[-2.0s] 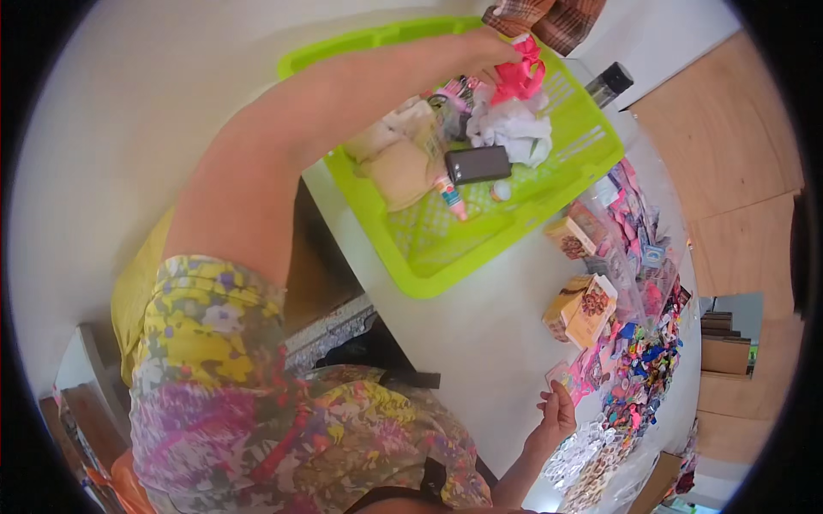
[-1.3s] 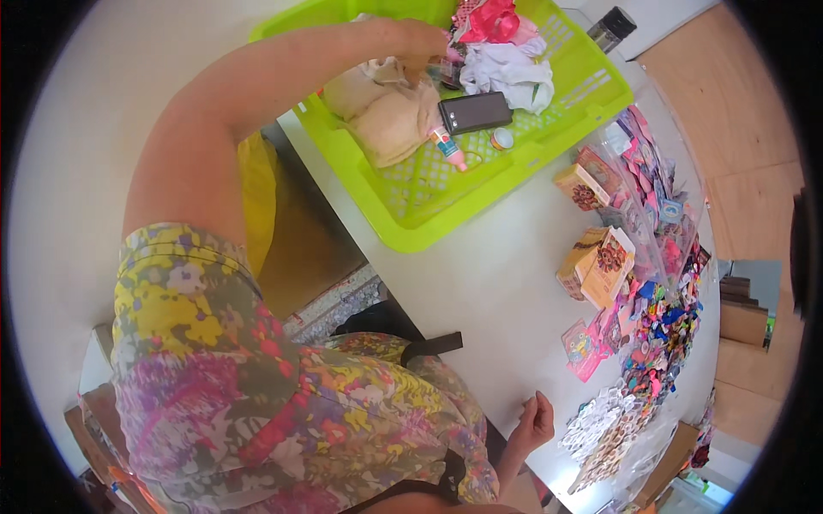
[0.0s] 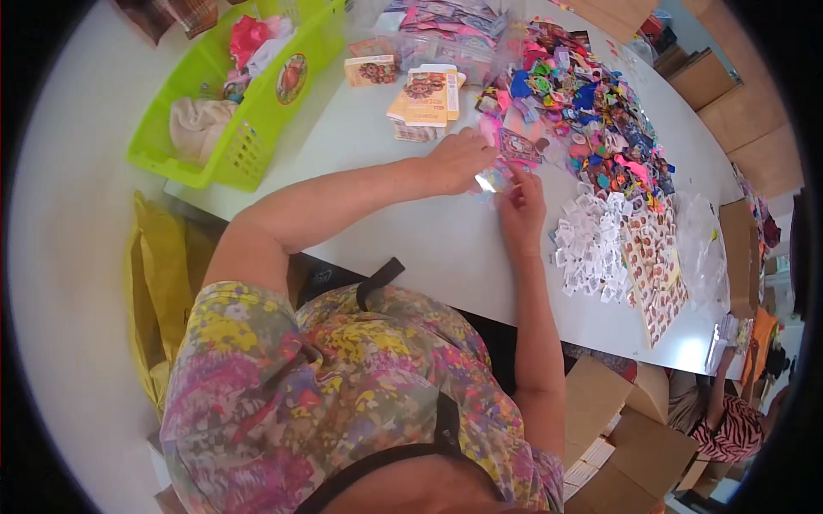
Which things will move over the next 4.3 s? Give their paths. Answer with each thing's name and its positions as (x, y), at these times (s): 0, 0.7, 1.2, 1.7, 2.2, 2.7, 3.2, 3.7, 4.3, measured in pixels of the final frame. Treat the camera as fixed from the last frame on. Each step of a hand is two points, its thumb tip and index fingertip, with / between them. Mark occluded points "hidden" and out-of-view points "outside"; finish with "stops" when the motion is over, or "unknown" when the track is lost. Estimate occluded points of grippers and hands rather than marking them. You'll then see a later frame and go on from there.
small yellow printed box: (427, 93) (419, 86) (422, 79) (477, 173) (496, 252) (473, 269) (471, 298) (462, 303) (457, 309)
left hand: (475, 184)/(489, 160) (421, 98)/(394, 77) (418, 81)/(403, 69) (477, 195)/(483, 169) (500, 258)/(501, 230) (474, 281)/(479, 239) (478, 273)/(472, 262) (477, 261)/(474, 259) (449, 296)/(457, 285)
right hand: (496, 194)/(509, 166) (512, 167)/(521, 158) (525, 175)/(525, 166) (504, 174)/(501, 159) (516, 251)/(519, 245) (496, 272)/(504, 251) (502, 284)/(499, 281) (495, 281)/(491, 278) (482, 308)/(481, 297)

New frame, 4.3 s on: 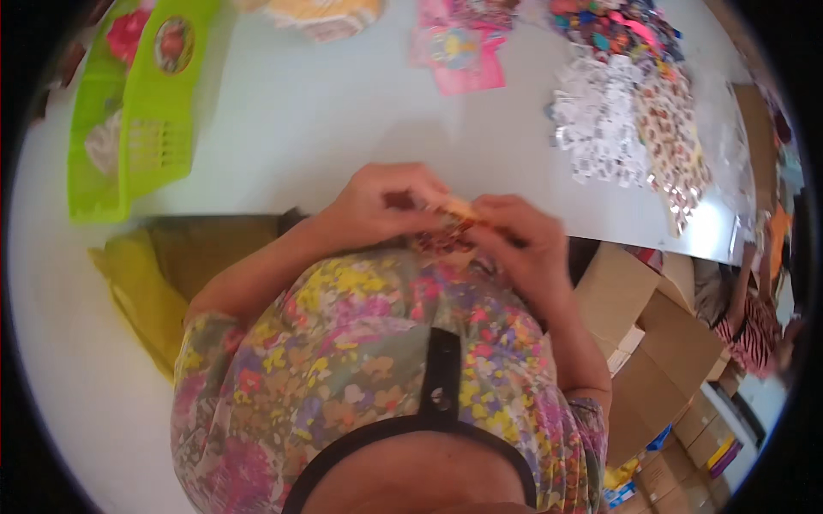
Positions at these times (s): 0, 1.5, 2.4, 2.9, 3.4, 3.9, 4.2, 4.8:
card packet with yellow and blue cartoon: (447, 48) (447, 48) (447, 48) (447, 48) (445, 62) (527, 94) (514, 120) (510, 135)
small yellow printed box: (449, 234) (467, 130) (500, 132) (447, 130) (451, 123) (442, 114) (436, 123) (493, 136)
left hand: (434, 222)/(441, 208) (473, 174)/(465, 89) (501, 165)/(493, 98) (461, 155)/(445, 92) (470, 151)/(444, 83) (455, 137)/(440, 75) (453, 150)/(434, 88) (494, 169)/(489, 99)
right hand: (479, 229)/(475, 215) (616, 125)/(612, 124) (613, 126)/(610, 121) (499, 123)/(484, 111) (474, 65)/(481, 44) (563, 96)/(556, 75) (546, 125)/(539, 103) (636, 122)/(629, 107)

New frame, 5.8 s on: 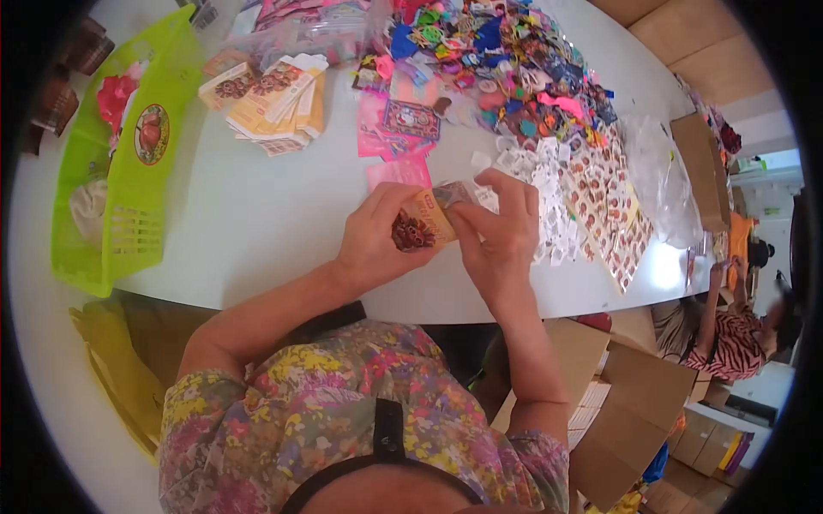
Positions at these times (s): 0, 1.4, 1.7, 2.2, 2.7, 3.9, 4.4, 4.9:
card packet with yellow and blue cartoon: (449, 197) (417, 159) (416, 158) hidden hidden hidden hidden hidden
small yellow printed box: (422, 222) (398, 182) (396, 182) (397, 173) (398, 199) (402, 209) (412, 233) (381, 293)
yellow balloon: hidden hidden hidden (442, 98) (411, 178) hidden hidden hidden
small white and red trinket: hidden (445, 58) (487, 46) (516, 82) hidden hidden hidden hidden
small cartoon sticker: (453, 209) (431, 179) (430, 178) (431, 155) hidden hidden hidden hidden
left hand: (430, 243)/(419, 187) (415, 212)/(389, 154) (415, 214)/(388, 154) (415, 197)/(383, 144) (416, 214)/(391, 160) (421, 227)/(391, 174) (423, 251)/(384, 191) (377, 305)/(374, 263)
right hand: (469, 213)/(465, 206) (455, 62)/(455, 54) (491, 51)/(489, 52) (511, 85)/(491, 77) (450, 173)/(446, 165) (446, 197)/(472, 161) (430, 225)/(462, 197) (421, 255)/(416, 248)

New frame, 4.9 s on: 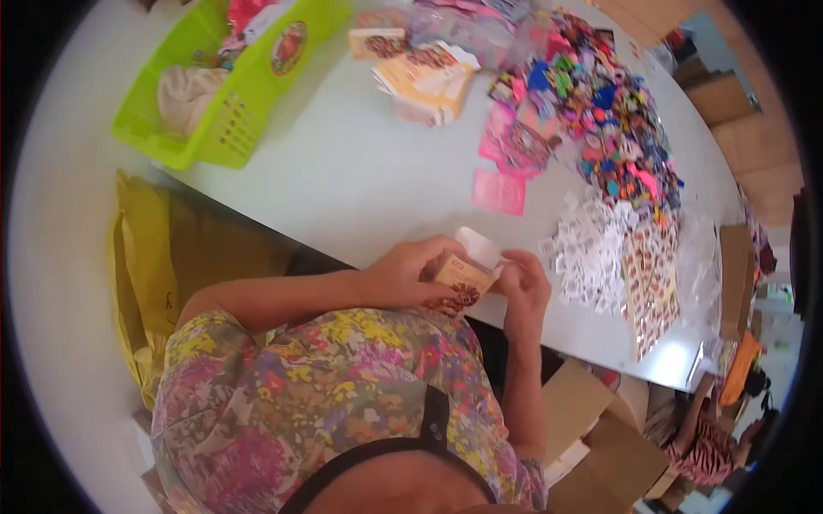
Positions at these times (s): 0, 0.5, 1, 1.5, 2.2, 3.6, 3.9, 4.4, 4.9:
small yellow printed box: (460, 281) (448, 297) (454, 292) (449, 290) (336, 72) (374, 51) stops
small yellow printed box: hidden hidden hidden hidden (424, 70) (470, 84) (494, 88) (471, 200) (463, 250)
stack of flat yellow boxes: (427, 82) (427, 82) (427, 82) (427, 82) (427, 82) (467, 107) (465, 100) stops
left hand: (448, 292)/(459, 254) (461, 272)/(463, 257) (460, 265)/(461, 258) (444, 295)/(449, 279) (322, 77)/(302, 59) (453, 114)/(441, 86) (449, 111)/(431, 82) (482, 246)/(512, 201) (473, 259)/(472, 219)
right hand: (506, 260)/(501, 254) (488, 276)/(494, 262) (491, 276)/(489, 268) (473, 295)/(481, 275) (433, 140)/(431, 107) (485, 102)/(489, 90) (509, 99)/(517, 87) (518, 210)/(528, 195) (489, 247)/(491, 252)

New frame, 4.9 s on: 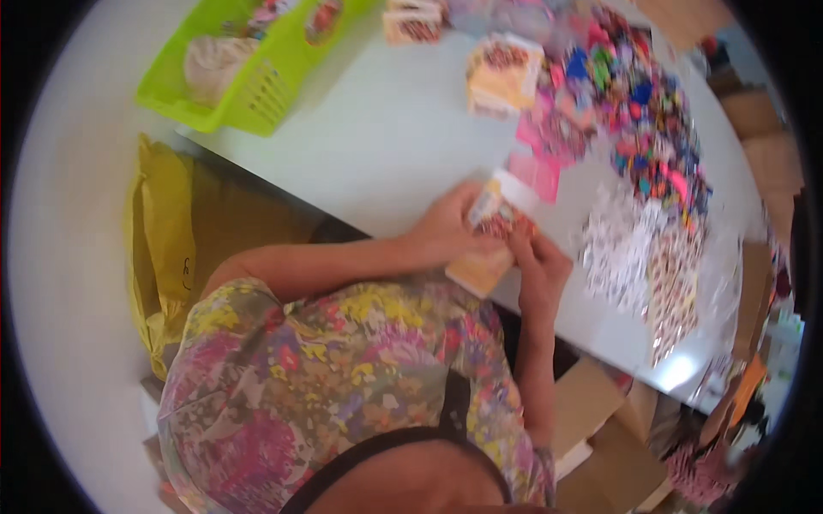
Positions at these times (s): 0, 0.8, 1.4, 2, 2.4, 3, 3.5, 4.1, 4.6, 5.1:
small yellow printed box: (492, 234) (485, 281) (487, 289) (519, 226) (525, 237) (537, 234) (540, 238) (536, 214) (533, 209) (531, 225)
pink card packet with dark cartoon front: (566, 134) (566, 134) (566, 134) (566, 134) (566, 134) (566, 134) (566, 134) (565, 131) (611, 141) (573, 237)
small white barcode label: hidden hidden hidden hidden (600, 230) (626, 243) hidden hidden hidden hidden
left hand: (502, 244)/(504, 204) (466, 221)/(471, 217) (463, 229)/(470, 226) (507, 270)/(526, 200) (509, 270)/(534, 209) (526, 263)/(538, 204) (522, 251)/(550, 205) (532, 244)/(538, 184) (529, 233)/(542, 179) (519, 240)/(543, 197)
right hand: (518, 234)/(519, 239) (506, 249)/(510, 242) (501, 259)/(500, 250) (550, 246)/(550, 241) (600, 227)/(601, 223) (631, 238)/(635, 235) (579, 246)/(578, 240) (572, 156)/(576, 134) (622, 162)/(623, 148) (589, 243)/(595, 230)

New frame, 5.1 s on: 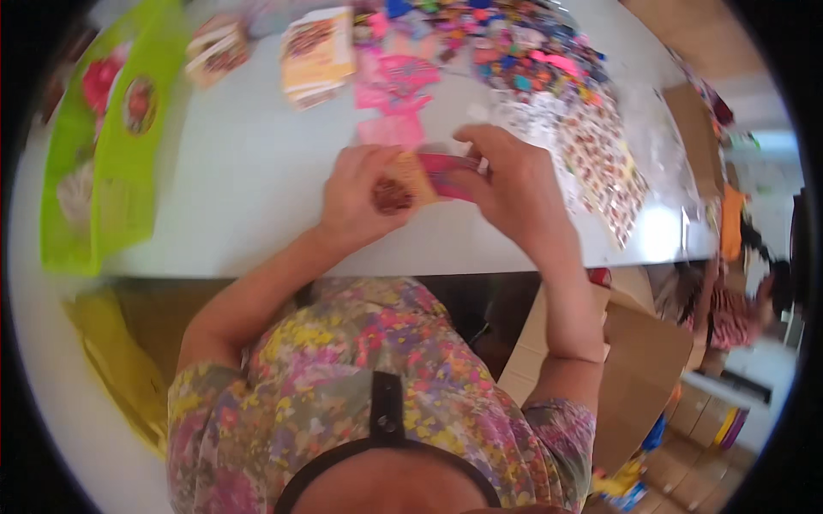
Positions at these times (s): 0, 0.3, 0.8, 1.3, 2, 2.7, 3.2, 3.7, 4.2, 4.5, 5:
small yellow printed box: (401, 186) (416, 200) (427, 210) (436, 206) (400, 156) (415, 163) (411, 160) stops
pink card packet with dark cartoon front: (449, 176) (448, 189) (447, 205) (460, 197) (415, 139) (430, 145) (426, 141) hidden hidden hidden (422, 130)
small cartoon sticker: hidden hidden (604, 163) (575, 145) hidden hidden hidden hidden hidden hidden hidden
small pink trinket: hidden hidden hidden hidden hidden (474, 23) (489, 28) (423, 116) hidden hidden hidden
small orange-red toy: hidden hidden hidden hidden hidden hidden hidden (456, 121) (436, 124) (441, 135) (449, 151)
left hand: (408, 203)/(404, 151) (423, 220)/(422, 165) (427, 234)/(431, 174) (435, 226)/(431, 169) (414, 183)/(384, 125) (426, 189)/(403, 128) (424, 185)/(398, 125) (424, 174)/(399, 116) (427, 177)/(401, 120) (425, 178)/(398, 121) (430, 178)/(396, 115)
right hand: (476, 171)/(475, 155) (471, 184)/(473, 165) (601, 164)/(607, 165) (586, 149)/(582, 145) (449, 118)/(446, 109) (482, 25)/(480, 15) (495, 26)/(485, 29) (438, 128)/(431, 110) (446, 134)/(430, 111) (441, 132)/(430, 122) (452, 63)/(458, 54)

